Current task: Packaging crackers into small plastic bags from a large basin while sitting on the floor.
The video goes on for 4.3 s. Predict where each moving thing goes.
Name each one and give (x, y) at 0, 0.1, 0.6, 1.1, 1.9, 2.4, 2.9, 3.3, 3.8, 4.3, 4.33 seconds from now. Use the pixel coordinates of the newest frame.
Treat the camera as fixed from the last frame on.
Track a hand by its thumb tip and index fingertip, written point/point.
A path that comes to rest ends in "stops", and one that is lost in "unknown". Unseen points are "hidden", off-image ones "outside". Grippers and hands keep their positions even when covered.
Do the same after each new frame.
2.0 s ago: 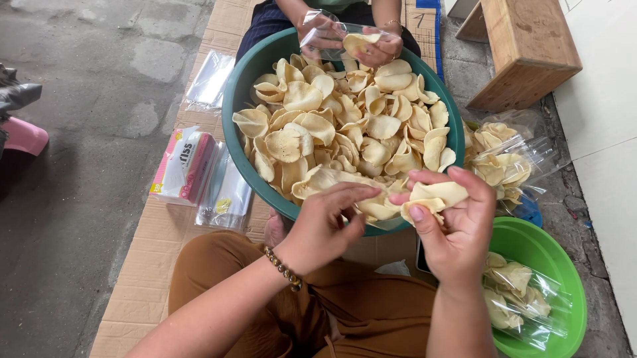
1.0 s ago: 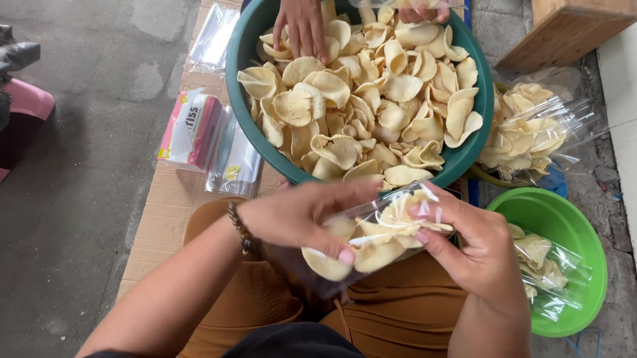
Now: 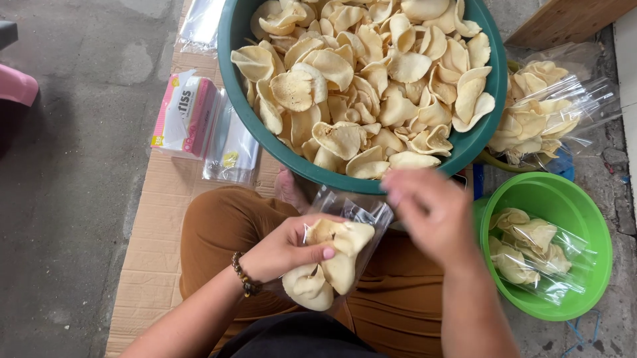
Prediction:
clear plastic bag of crackers: (333, 254) (329, 248) (328, 264) (336, 270) (329, 271) (329, 282) (365, 260) (387, 277) (586, 277) (544, 248) (542, 241)
large oval cracker: (413, 161) (410, 162) (411, 147) (354, 248) (332, 284) (331, 267) hidden hidden hidden hidden hidden
left hand: (338, 251)/(349, 228) (330, 239)/(337, 222) (330, 262)/(347, 226) (339, 262)/(354, 245) (343, 280)/(360, 254) (335, 239)/(377, 264) (360, 259)/(377, 237) (378, 268)/(390, 247) (330, 247)/(338, 226) (304, 231)/(310, 211) (298, 227)/(304, 207)
right hand: (392, 193)/(385, 192) (414, 154)/(416, 144) (438, 138)/(436, 128) (370, 225)/(355, 205) (363, 263)/(360, 263) (366, 246)/(361, 225) (408, 213)/(416, 189) (397, 257)/(402, 260) (614, 292)/(620, 291) (514, 251)/(516, 249) (518, 253)/(518, 250)

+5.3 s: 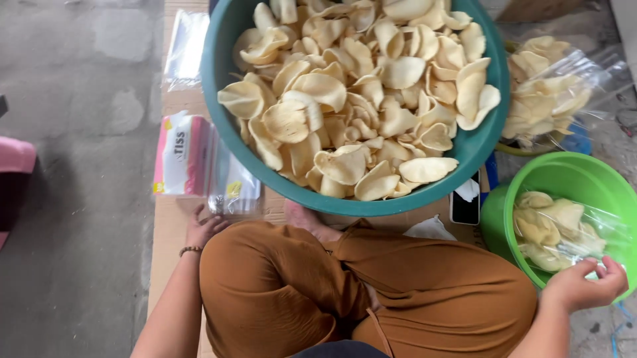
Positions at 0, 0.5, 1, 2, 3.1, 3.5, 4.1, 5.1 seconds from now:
pack of empty clear plastic bags: (235, 179) (235, 179) (215, 176) (283, 214) (222, 187) stops
clear plastic bag of crackers: hidden hidden hidden hidden (367, 271) (369, 269) (352, 251) (288, 311)
handful of pale crackers: hidden hidden hidden hidden hidden hidden (361, 164) (342, 162)
left hand: (220, 218)/(202, 205) (208, 216)/(202, 214) (180, 183)/(177, 180) (330, 272)/(332, 266) (309, 254)/(318, 227) (309, 258)/(315, 227) (283, 269)/(273, 225) (300, 293)/(290, 243)
right hand: (596, 267)/(606, 259) (582, 242)/(577, 259) (576, 242)/(569, 244) (327, 266)/(307, 238) (420, 248)/(412, 255) (441, 235)/(419, 243) (415, 185)/(401, 184) (351, 174)/(348, 140)

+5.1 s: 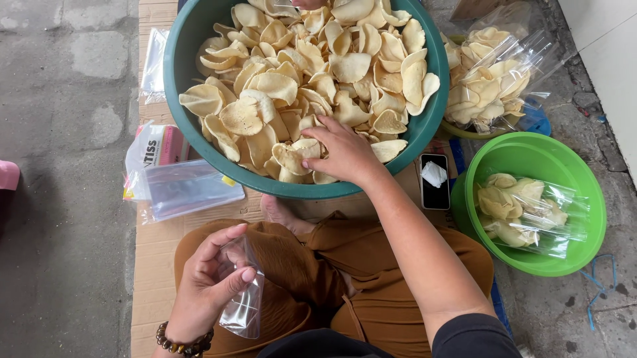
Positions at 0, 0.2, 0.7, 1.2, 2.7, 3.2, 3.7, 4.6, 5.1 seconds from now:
clear plastic bag of crackers: (242, 290) (243, 292) (250, 292) (246, 268) (268, 255) (280, 256) (280, 277) (290, 277) (286, 267)
handful of pale crackers: (299, 155) (299, 154) (308, 152) (325, 114) (314, 251) (320, 274) (327, 294) (344, 307) (322, 267)
left hand: (253, 273)/(244, 229) (253, 271)/(243, 229) (250, 261)/(254, 257) (233, 246)/(224, 220) (279, 251)/(287, 226) (291, 247)/(301, 222) (295, 251)/(300, 236) (290, 257)/(295, 255) (297, 265)/(306, 241)
right hand: (306, 165)/(303, 135) (307, 164)/(305, 135) (312, 160)/(318, 144) (328, 122)/(326, 110) (311, 268)/(299, 238) (325, 290)/(310, 267) (324, 306)/(308, 281) (344, 326)/(329, 295) (322, 274)/(304, 246)

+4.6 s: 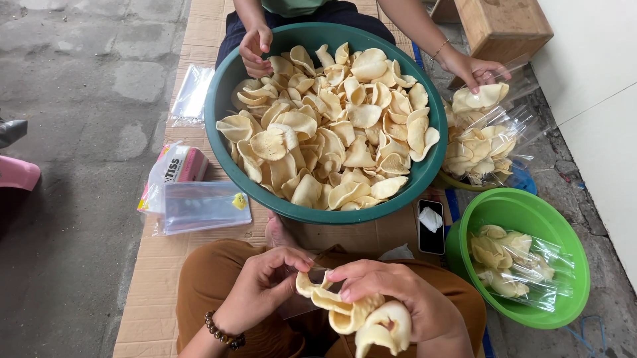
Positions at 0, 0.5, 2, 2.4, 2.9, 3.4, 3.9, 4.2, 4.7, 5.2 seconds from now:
clear plastic bag of crackers: (302, 291) (300, 280) (325, 252) (326, 239) (335, 236) (326, 277) (291, 301) (255, 272) (299, 301) (307, 322)
handful of pale crackers: (358, 311) (335, 281) (349, 252) (347, 239) (331, 231) (325, 277) (286, 315) (256, 275) (296, 306) (300, 328)
long curled cracker: hidden hidden hidden hidden hidden hidden (289, 122) (326, 139) (361, 208) (332, 282)
left hand: (303, 273)/(308, 271) (310, 280)/(319, 259) (335, 269)/(331, 234) (324, 254)/(326, 220) (326, 247)/(322, 213) (334, 285)/(339, 253) (264, 326)/(305, 287) (241, 279)/(260, 231) (298, 326)/(308, 269) outside/(313, 291)
right hand: (357, 330)/(344, 301) (333, 289)/(320, 261) (367, 239)/(358, 235) (358, 234)/(352, 230) (344, 268)/(331, 232) (333, 258)/(331, 258) (299, 133)/(279, 125) (342, 136)/(336, 119) (380, 204)/(377, 190) (333, 262)/(315, 250)

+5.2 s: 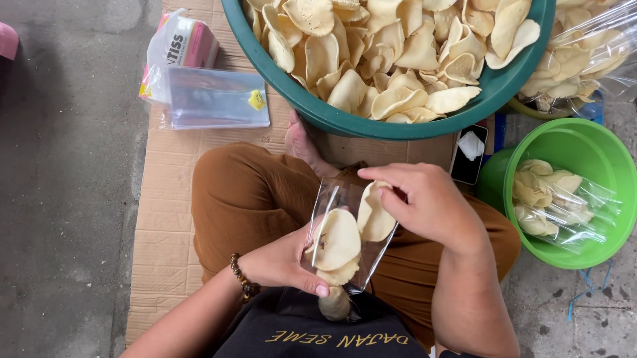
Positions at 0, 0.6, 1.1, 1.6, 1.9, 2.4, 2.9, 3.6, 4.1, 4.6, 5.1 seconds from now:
clear plastic bag of crackers: (343, 249) (338, 261) (335, 259) (335, 266) (335, 262) (344, 279) (338, 325) (320, 311) (381, 233) outside (556, 196)
handful of pale crackers: (335, 254) (331, 260) (330, 269) (331, 276) (330, 274) (333, 294) (318, 356) (300, 345) (375, 251) hidden hidden
long curled cracker: (376, 211) (366, 228) (352, 229) (359, 258) (362, 258) (381, 271) (366, 345) (342, 315) (411, 226) outside hidden
left hand: (326, 292)/(349, 215) (340, 262)/(348, 215) (345, 246)/(347, 213) (339, 251)/(350, 206) (353, 243)/(363, 220) (351, 275)/(374, 245) (336, 351)/(368, 298) (319, 319)/(344, 268) (394, 225)/(399, 171) (355, 211)/(358, 178) (344, 203)/(346, 172)
right hand: (381, 188)/(360, 172) (357, 206)/(345, 201) (348, 229)/(344, 214) (351, 243)/(351, 244) (351, 249)/(349, 236) (372, 263)/(394, 253) (377, 313)/(367, 334) (369, 327)/(367, 337) (438, 229)/(437, 234) outside (570, 178)/(571, 173)

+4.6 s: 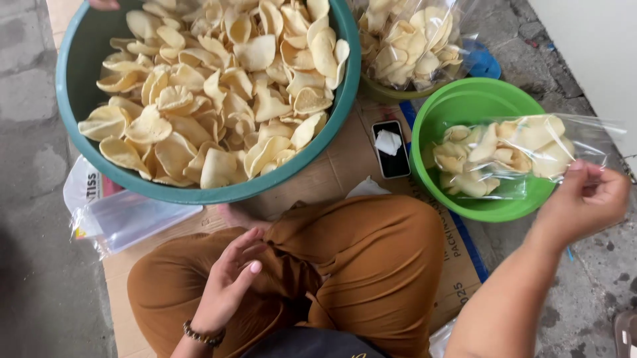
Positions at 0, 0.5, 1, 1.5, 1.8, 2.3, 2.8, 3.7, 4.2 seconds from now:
pack of empty clear plastic bags: (142, 218) (142, 218) (142, 218) (142, 218) (144, 207) (35, 244) (146, 281) (179, 289) (132, 301)
clear plastic bag of crackers: (532, 146) (480, 152) (482, 158) stops
left hand: (259, 265)/(256, 232) (253, 260)/(248, 231) (138, 243)/(138, 239) (105, 237)/(95, 240) (116, 231)/(100, 234) (28, 252)/(47, 252) (161, 251)/(165, 246) (207, 283)/(187, 264) (82, 306)/(90, 295)
right hand: (581, 166)/(587, 170) (478, 133)/(477, 128) (444, 117)/(457, 94) (235, 156)/(238, 145) (247, 151)/(246, 141) (236, 166)/(231, 159) (209, 288)/(189, 269) (231, 275)/(213, 262) (170, 287)/(159, 256)

